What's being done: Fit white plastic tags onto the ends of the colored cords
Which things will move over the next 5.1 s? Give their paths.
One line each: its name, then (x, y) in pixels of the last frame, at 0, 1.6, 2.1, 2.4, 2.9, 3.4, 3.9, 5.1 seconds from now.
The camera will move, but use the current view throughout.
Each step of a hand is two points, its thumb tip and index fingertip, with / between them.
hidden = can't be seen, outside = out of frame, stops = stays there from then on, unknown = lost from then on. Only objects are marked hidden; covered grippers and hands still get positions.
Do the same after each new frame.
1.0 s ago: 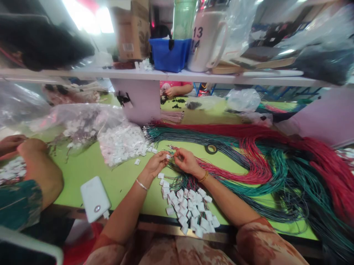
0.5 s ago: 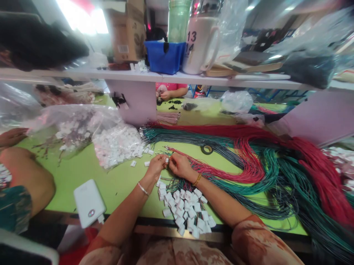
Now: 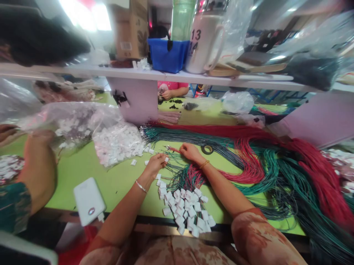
white plastic tag: (147, 162) (147, 162) (147, 162) (147, 162) (147, 162) (147, 162) hidden (160, 155)
left hand: (169, 157)/(167, 158) (173, 157)/(171, 157) (205, 205)/(204, 194) (207, 206)/(207, 185) (212, 208)/(200, 193) (196, 181)/(192, 179) (153, 162)/(152, 157) (160, 155)/(160, 152)
right hand: (182, 149)/(182, 152) (174, 158)/(175, 161) unknown

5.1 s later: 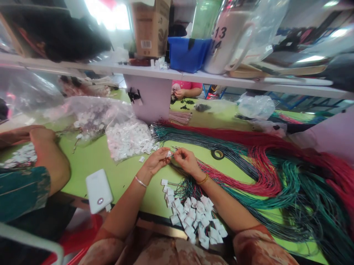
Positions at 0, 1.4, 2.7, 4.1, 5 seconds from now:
white plastic tag: (169, 154) (169, 160) (170, 156) (174, 159) (173, 158)
left hand: (169, 154)/(169, 151) (170, 158)/(169, 157) (172, 155)/(171, 154) (177, 158)/(175, 158) (174, 156)/(174, 156)
right hand: (174, 156)/(175, 158) (182, 157)/(182, 158) (177, 160)/(177, 161) (192, 148)/(192, 150) (179, 157)/(181, 160)

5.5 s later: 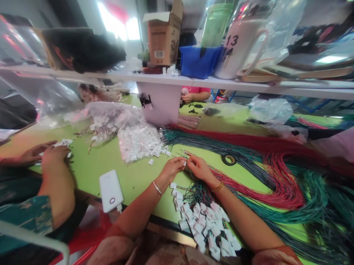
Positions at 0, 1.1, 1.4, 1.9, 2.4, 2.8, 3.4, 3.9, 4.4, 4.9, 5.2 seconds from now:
white plastic tag: (151, 162) (151, 162) (161, 161) (179, 158) (184, 160) (182, 164) (180, 167) (182, 164) (182, 161) (186, 163) (186, 163)
left hand: (187, 162)/(185, 161) (173, 164)/(172, 163) (152, 162)/(155, 160) (180, 157)/(179, 157) (185, 159)/(185, 159) (185, 162)/(184, 162) (184, 165)/(184, 166) (185, 163)/(184, 162) (182, 160)/(182, 158) (187, 162)/(186, 161) (188, 162)/(187, 161)
right hand: (188, 162)/(191, 167) (185, 169)/(185, 171) (183, 165)/(184, 167) (186, 163)/(187, 165) (185, 163)/(187, 166) (189, 160)/(189, 164) (192, 160)/(192, 162) (185, 154)/(186, 156) (189, 165)/(191, 167) (187, 165)/(190, 169) (197, 154)/(197, 158)

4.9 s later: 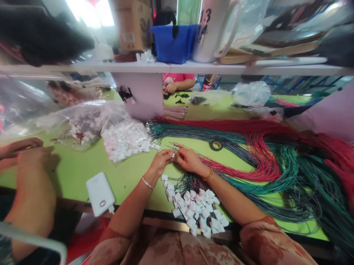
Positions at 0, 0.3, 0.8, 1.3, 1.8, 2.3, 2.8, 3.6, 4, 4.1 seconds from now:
left hand: (175, 154)/(174, 153) (176, 154)/(176, 153) (176, 153)/(176, 153) (178, 153)/(178, 153) (181, 155)/(181, 154) (212, 194)/(221, 189) (156, 150)/(160, 150) (159, 144)/(158, 141) (163, 146)/(162, 145) (164, 147)/(163, 145)
right hand: (176, 157)/(179, 160) (185, 145)/(185, 148) (185, 147)/(186, 150) (184, 157)/(185, 159) (182, 158)/(184, 161) (180, 154)/(183, 157) (176, 162)/(177, 164) (168, 150)/(169, 151) (172, 150)/(172, 152) (172, 151)/(173, 153)

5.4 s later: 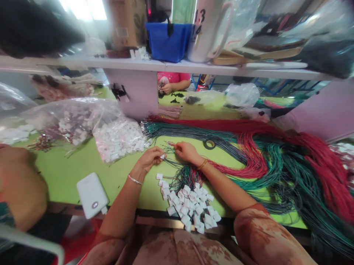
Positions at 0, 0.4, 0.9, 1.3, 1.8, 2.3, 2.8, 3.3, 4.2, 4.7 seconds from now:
left hand: (164, 154)/(162, 153) (166, 155)/(164, 155) (165, 148)/(163, 150) (164, 148)/(164, 149) (166, 148)/(165, 149) (169, 150)/(168, 152) (170, 151)/(169, 153) (166, 148)/(166, 149) (169, 149)/(169, 151) (194, 179)/(194, 179)
right hand: (177, 150)/(177, 150) (178, 145)/(178, 147) (168, 146)/(169, 149) (171, 152)/(174, 156) (171, 152)/(174, 156) (169, 155)/(174, 158) (181, 143)/(182, 145) (170, 145)/(171, 147) (171, 153)/(175, 156) (172, 155)/(174, 158)

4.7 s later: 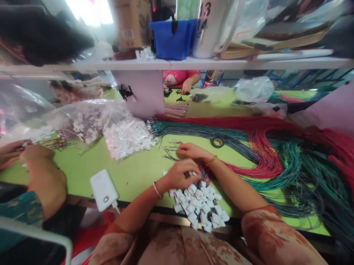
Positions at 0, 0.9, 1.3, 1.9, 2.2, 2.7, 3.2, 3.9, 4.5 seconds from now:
white plastic tag: hidden hidden (160, 142) (168, 147) (170, 148) (170, 148) (163, 153) (166, 148) (167, 148)
left hand: (200, 177)/(200, 178) (153, 146)/(154, 144) (159, 140)/(159, 141) (168, 148)/(168, 145) (170, 148)/(170, 145) (172, 148)/(172, 146) (163, 152)/(165, 151) (166, 147)/(166, 145) (168, 146)/(167, 146)
right hand: (178, 154)/(180, 157) (174, 154)/(174, 155) (169, 150)/(170, 151) (175, 147)/(177, 151) (175, 150)/(176, 153) (173, 149)/(176, 153) (175, 151)/(175, 153) (173, 147)/(174, 149) (175, 148)/(176, 152)

